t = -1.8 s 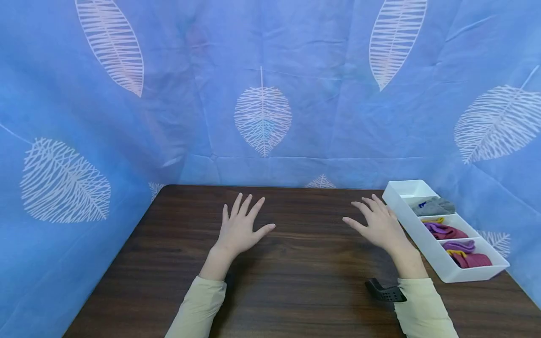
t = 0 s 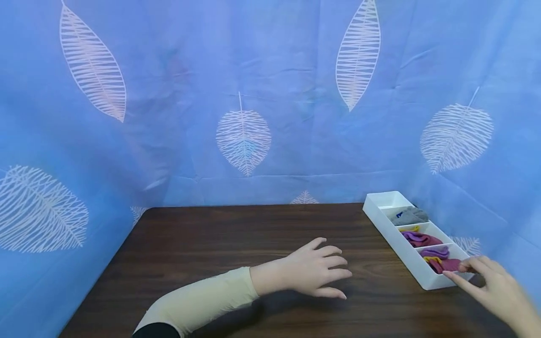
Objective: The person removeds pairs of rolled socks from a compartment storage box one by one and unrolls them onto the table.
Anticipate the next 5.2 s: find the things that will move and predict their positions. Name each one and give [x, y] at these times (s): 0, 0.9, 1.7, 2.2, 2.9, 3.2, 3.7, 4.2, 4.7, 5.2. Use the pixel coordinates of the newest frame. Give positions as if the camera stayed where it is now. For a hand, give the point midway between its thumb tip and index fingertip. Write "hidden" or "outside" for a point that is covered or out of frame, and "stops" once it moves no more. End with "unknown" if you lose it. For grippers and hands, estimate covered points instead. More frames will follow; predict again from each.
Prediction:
maroon sock with purple cuff and yellow stripes: [446, 266] [446, 266] [446, 266] [447, 262] [449, 262] [449, 262] [451, 253] [447, 239] [426, 238] [383, 241]
maroon sock with purple cuff and yellow stripes: [436, 254] [436, 254] [436, 254] [440, 253] [442, 253] [442, 252] [442, 243] [437, 230] [415, 226] [376, 230]
left hand: [353, 287] [410, 265] [445, 260] [443, 263] [439, 264] [441, 265] [440, 257] [432, 240] [411, 238] [370, 240]

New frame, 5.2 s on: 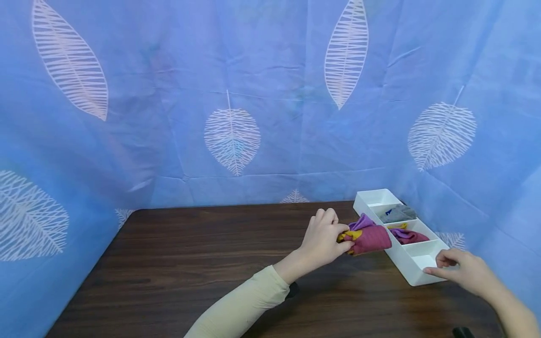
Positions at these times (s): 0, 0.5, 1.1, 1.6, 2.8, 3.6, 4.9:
maroon sock with purple cuff and yellow stripes: [370, 238] [324, 244] [281, 245] [274, 254] [274, 255] [275, 262] [269, 263]
maroon sock with purple cuff and yellow stripes: [363, 228] [318, 234] [277, 234] [273, 243] [271, 245] [273, 254] [265, 267]
left hand: [358, 237] [313, 242] [273, 243] [268, 249] [273, 254] [269, 257] [272, 261]

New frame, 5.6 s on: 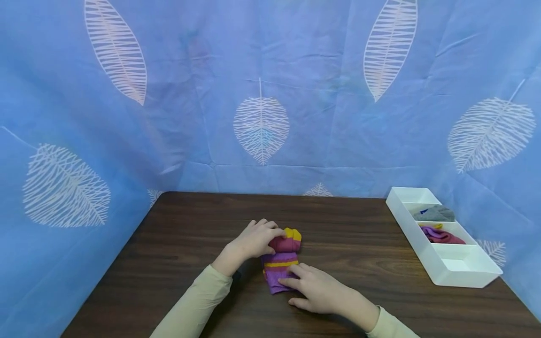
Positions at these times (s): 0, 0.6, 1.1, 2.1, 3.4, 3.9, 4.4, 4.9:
maroon sock with purple cuff and yellow stripes: [285, 249] [282, 242] [282, 240] [281, 240] [278, 234] [277, 234] [276, 234] [264, 233]
maroon sock with purple cuff and yellow stripes: [279, 255] [273, 247] [272, 245] [272, 243] [269, 237] [269, 238] [267, 238] [259, 241]
left hand: [287, 246] [285, 231] [283, 220] [285, 220] [267, 196] [270, 197] [269, 214] [244, 227]
right hand: [291, 293] [291, 293] [291, 292] [292, 294] [293, 293] [293, 293] [296, 292] [305, 269]

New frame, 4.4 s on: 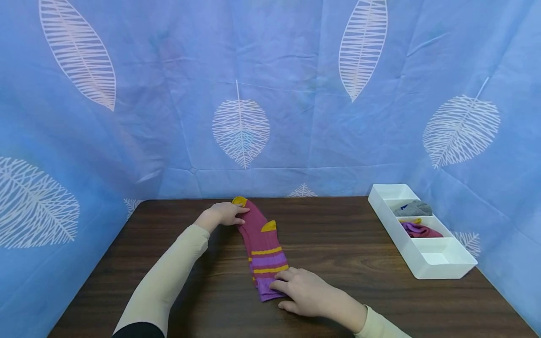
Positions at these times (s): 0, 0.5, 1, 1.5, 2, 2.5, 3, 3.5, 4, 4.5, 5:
maroon sock with purple cuff and yellow stripes: [260, 238] [248, 238] [233, 241] [222, 249] [207, 253] [188, 257] [166, 255] [161, 254] stops
maroon sock with purple cuff and yellow stripes: [251, 242] [241, 247] [226, 256] [214, 264] [199, 269] [182, 271] [155, 267] [156, 264] [147, 267] stops
left hand: [253, 217] [227, 232] [208, 261] [202, 290] [197, 318] [188, 321] [168, 316] [161, 304] [158, 290] [158, 298] [151, 297]
right hand: [281, 296] [290, 271] [282, 245] [262, 229] [232, 227] [208, 227] [187, 225] [182, 221] [195, 213] stops

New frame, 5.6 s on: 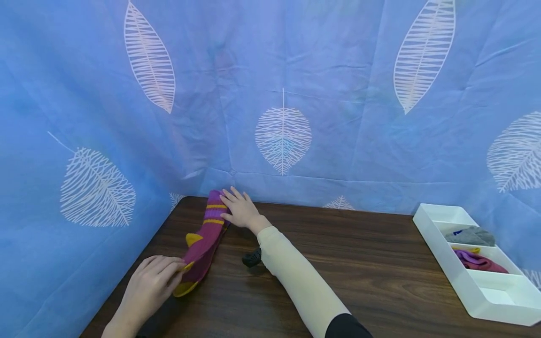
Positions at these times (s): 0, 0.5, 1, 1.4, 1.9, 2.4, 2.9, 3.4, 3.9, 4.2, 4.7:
maroon sock with purple cuff and yellow stripes: [204, 243] [225, 238] [231, 248] [234, 258] [233, 257] [234, 255] [248, 252] stops
left hand: [191, 270] [208, 278] [225, 291] [231, 308] [234, 322] [235, 318] [236, 306] [237, 292] [256, 275] [270, 265] [295, 252]
right hand: [226, 206] [242, 204] [253, 215] [258, 224] unknown

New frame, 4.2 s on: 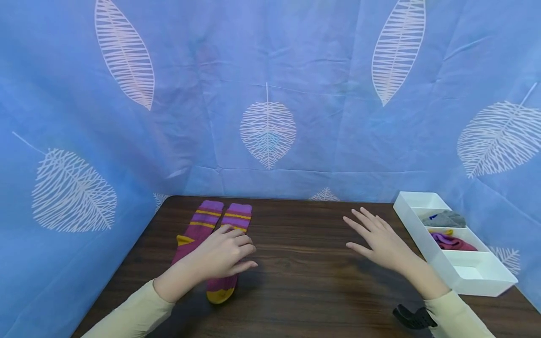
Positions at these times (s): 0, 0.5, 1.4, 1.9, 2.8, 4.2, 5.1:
rolled pair of maroon and purple socks: [453, 242] [453, 242] [453, 242] [453, 242] [453, 242] [459, 243] [467, 238]
left hand: [261, 259] [284, 245] [343, 228] [375, 230] [425, 233] [450, 245] [455, 242]
right hand: [351, 231] [403, 245] [469, 268] [476, 278] stops

